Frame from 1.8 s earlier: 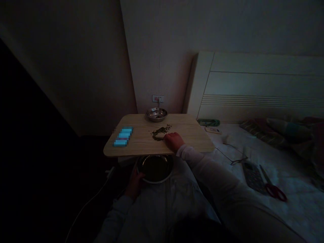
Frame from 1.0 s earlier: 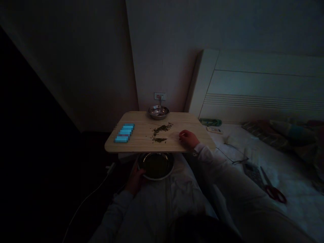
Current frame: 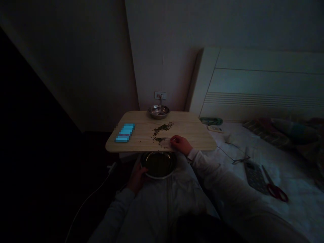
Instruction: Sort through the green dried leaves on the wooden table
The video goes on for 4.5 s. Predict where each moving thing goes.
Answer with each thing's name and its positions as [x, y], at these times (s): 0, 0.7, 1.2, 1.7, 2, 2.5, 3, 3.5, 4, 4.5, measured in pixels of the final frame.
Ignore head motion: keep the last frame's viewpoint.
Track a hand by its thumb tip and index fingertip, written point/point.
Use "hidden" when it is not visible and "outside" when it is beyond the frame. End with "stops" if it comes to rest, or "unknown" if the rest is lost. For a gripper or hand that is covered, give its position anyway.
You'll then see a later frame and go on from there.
metal bowl with green contents: [158, 164] [153, 161] [145, 162] [151, 168] [163, 166] [161, 167] [161, 168] stops
clear plastic scraper: [166, 142] [168, 141] [168, 142] [169, 142] [171, 145] [168, 143] [173, 153] hidden hidden hidden
left hand: [148, 169]/[146, 159] [142, 168]/[139, 160] [133, 167]/[132, 163] [138, 168]/[139, 162] [150, 168]/[151, 161] [148, 170]/[149, 162] unknown
right hand: [170, 142]/[170, 142] [172, 141]/[172, 141] [173, 141]/[173, 141] [174, 141]/[175, 141] [176, 145]/[176, 146] [172, 144]/[172, 144] [177, 154]/[178, 154] [174, 159]/[177, 163] stops

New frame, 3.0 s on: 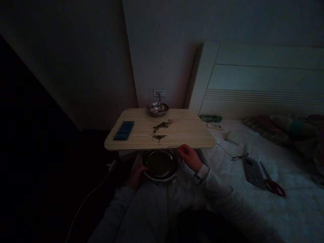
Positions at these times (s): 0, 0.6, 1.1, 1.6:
right hand: [176, 151]/[178, 152] [173, 156]/[177, 160] stops

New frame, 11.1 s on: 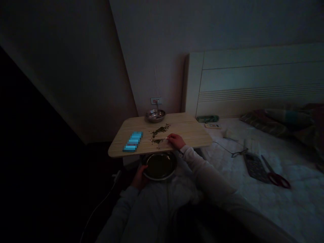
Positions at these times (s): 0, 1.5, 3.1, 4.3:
right hand: [167, 139]/[167, 141] [167, 140]/[167, 141] [165, 138]/[164, 140] [170, 136]/[170, 135]

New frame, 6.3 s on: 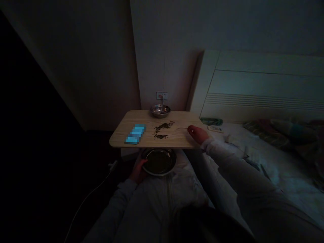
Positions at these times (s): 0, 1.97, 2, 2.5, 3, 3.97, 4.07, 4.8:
clear plastic scraper: [182, 131] [169, 133] [169, 132] [166, 132] [165, 132] [163, 135] stops
right hand: [189, 130]/[187, 130] [175, 132]/[171, 130] [175, 132]/[171, 130] [173, 133]/[169, 131] [172, 133]/[168, 132] [171, 135]/[167, 134] stops

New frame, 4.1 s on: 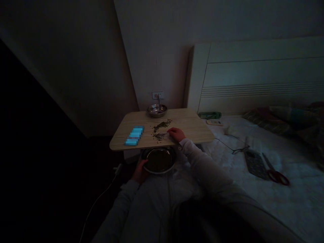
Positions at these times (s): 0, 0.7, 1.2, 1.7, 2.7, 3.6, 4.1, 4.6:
clear plastic scraper: [162, 134] [161, 135] [162, 136] [163, 136] [171, 138] [161, 136] [159, 137] [164, 133]
right hand: [169, 133]/[166, 133] [168, 134]/[165, 135] [167, 135]/[165, 137] [169, 133]/[167, 134] [176, 135]/[174, 136] [167, 133]/[165, 134] [162, 137]/[160, 139] [169, 132]/[166, 133]

